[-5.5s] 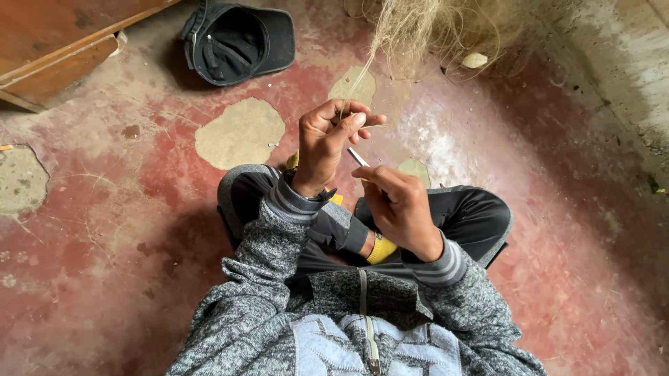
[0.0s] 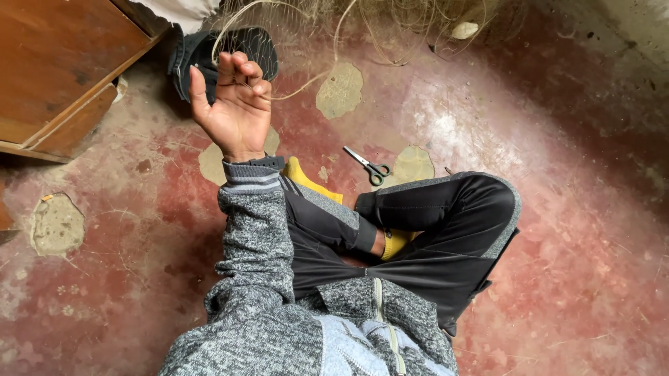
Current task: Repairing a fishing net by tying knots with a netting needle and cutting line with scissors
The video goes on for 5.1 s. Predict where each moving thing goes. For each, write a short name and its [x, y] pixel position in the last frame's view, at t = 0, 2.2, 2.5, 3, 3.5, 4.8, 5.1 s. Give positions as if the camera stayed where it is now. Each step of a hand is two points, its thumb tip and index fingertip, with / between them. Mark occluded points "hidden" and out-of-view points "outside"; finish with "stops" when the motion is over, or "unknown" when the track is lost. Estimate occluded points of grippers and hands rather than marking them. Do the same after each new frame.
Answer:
orange netting needle: hidden [583, 288] [434, 133] [438, 7] outside [504, 40] [501, 49]
pale fishing net with line: [355, 19] outside outside outside outside outside outside
left hand: [196, 72]/[227, 56] [265, 69]/[285, 70] [331, 60]/[339, 59] [402, 65]/[401, 68] [396, 66]/[397, 71] [295, 45]/[309, 54] [299, 53]/[311, 68]

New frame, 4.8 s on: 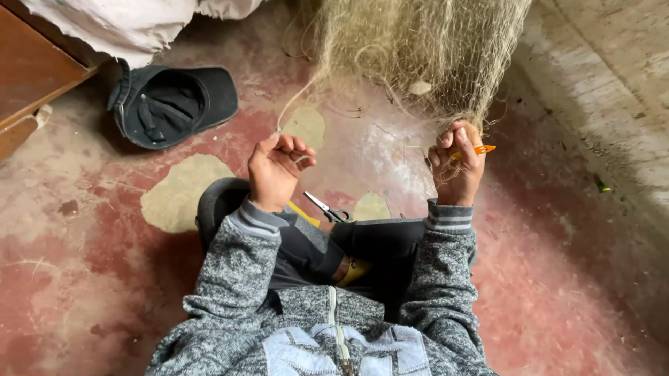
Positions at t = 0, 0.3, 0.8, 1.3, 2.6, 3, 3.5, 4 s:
orange netting needle: [474, 153] [469, 155] [467, 168] [457, 177] [443, 187] [439, 185] [423, 195] hidden
pale fishing net with line: [420, 50] [421, 57] [422, 53] [417, 49] [435, 26] [425, 21] [394, 8] [328, 15]
left hand: [274, 136]/[289, 148] [277, 140]/[290, 156] [275, 142]/[280, 123] [247, 148]/[333, 89] [275, 122]/[339, 151] [266, 131]/[335, 151] [227, 140]/[298, 147] [203, 167]/[273, 134]
right hand: [460, 129]/[456, 122] [469, 134]/[460, 128] [471, 148]/[462, 142] [461, 159]/[450, 153] [447, 168]/[434, 166] [445, 166]/[430, 163] [450, 177]/[418, 173] [361, 197]/[372, 184]

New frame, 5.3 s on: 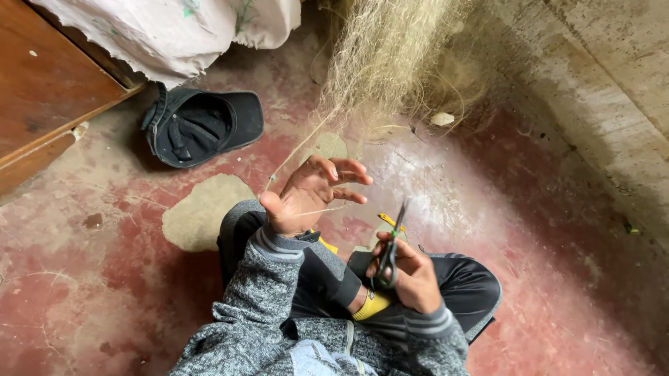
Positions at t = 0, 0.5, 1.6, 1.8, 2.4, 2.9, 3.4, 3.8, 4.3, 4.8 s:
black-handled scissors: [392, 247] [376, 203] [368, 184] [368, 182] [368, 180] [365, 195] [377, 221] [388, 162] [384, 137] [417, 157]
pale fishing net with line: [389, 56] [374, 56] [387, 60] [390, 59] [390, 59] [390, 59] [381, 62] [382, 61] [383, 61] [390, 61]
left hand: [262, 202]/[334, 182] [262, 224]/[331, 184] [264, 224]/[332, 187] [267, 225]/[332, 188] [267, 225]/[332, 189] [251, 211]/[323, 187] [231, 190]/[310, 185] [239, 208]/[316, 195] [244, 210]/[323, 198] [243, 211]/[324, 197]
right hand: [384, 273]/[380, 235] [368, 247]/[363, 200] [351, 220]/[356, 179] [351, 219]/[357, 178] [352, 218]/[356, 179] [356, 234]/[359, 193] [372, 253]/[365, 212] [374, 212]/[370, 159] [379, 180]/[374, 130] [408, 202]/[408, 152]

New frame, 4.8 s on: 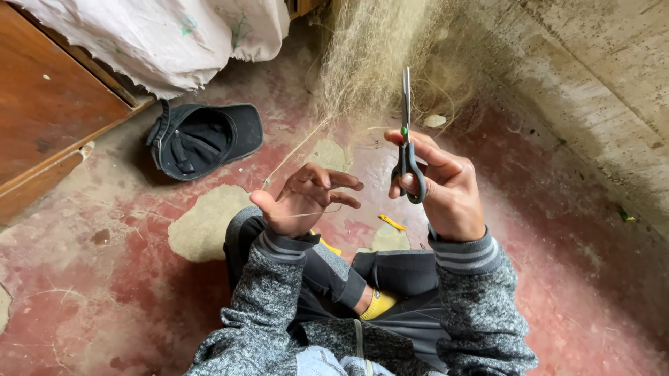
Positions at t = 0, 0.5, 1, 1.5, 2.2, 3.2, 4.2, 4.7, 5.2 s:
black-handled scissors: [407, 141] [413, 160] [402, 148] [358, 173] [363, 200] [375, 204] [365, 200] [359, 207] [357, 207]
pale fishing net with line: [376, 56] [372, 54] [376, 53] [377, 53] [376, 52] [410, 56] [388, 45] [386, 42] [378, 38]
left hand: [251, 201]/[324, 186] [243, 198]/[316, 186] [246, 198]/[317, 189] [245, 197]/[319, 187] [237, 168]/[308, 182] [267, 146]/[349, 162] [339, 130]/[353, 116] [318, 129]/[328, 132] [308, 139]/[319, 139]
right hand: [402, 181]/[399, 138] [410, 205]/[402, 157] [388, 194]/[388, 150] [373, 197]/[360, 164] [377, 219]/[359, 192] [388, 221]/[372, 196] [384, 221]/[364, 196] [377, 229]/[359, 203] [372, 228]/[356, 205]

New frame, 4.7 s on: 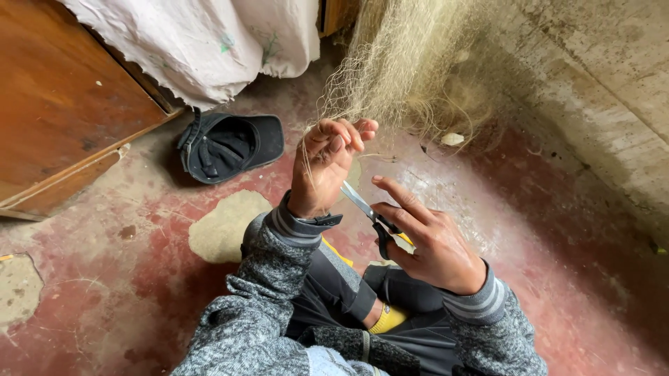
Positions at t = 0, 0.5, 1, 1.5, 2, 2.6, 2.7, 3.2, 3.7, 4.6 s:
black-handled scissors: [373, 217] [371, 217] [369, 217] [371, 219] [373, 220] [367, 221] [369, 217] [402, 197] [411, 170] [397, 166]
pale fishing net with line: [406, 63] [398, 59] [401, 58] [401, 58] [406, 58] [399, 58] [398, 55] [382, 53] stops
left hand: [338, 140]/[347, 144] [328, 149]/[338, 150] [328, 149]/[339, 150] [330, 147]/[339, 152] [339, 146]/[345, 149] [335, 140]/[341, 144] [333, 138]/[337, 142] [320, 147]/[333, 150] [313, 176]/[337, 165] [305, 175]/[335, 166]
right hand: [390, 240]/[373, 213] [385, 239]/[370, 215] [383, 241]/[367, 217] [383, 241]/[368, 218] [385, 241]/[371, 219] [380, 241]/[365, 218] [376, 237]/[366, 212] [387, 219]/[399, 190] [408, 190]/[413, 162] [403, 190]/[399, 161]

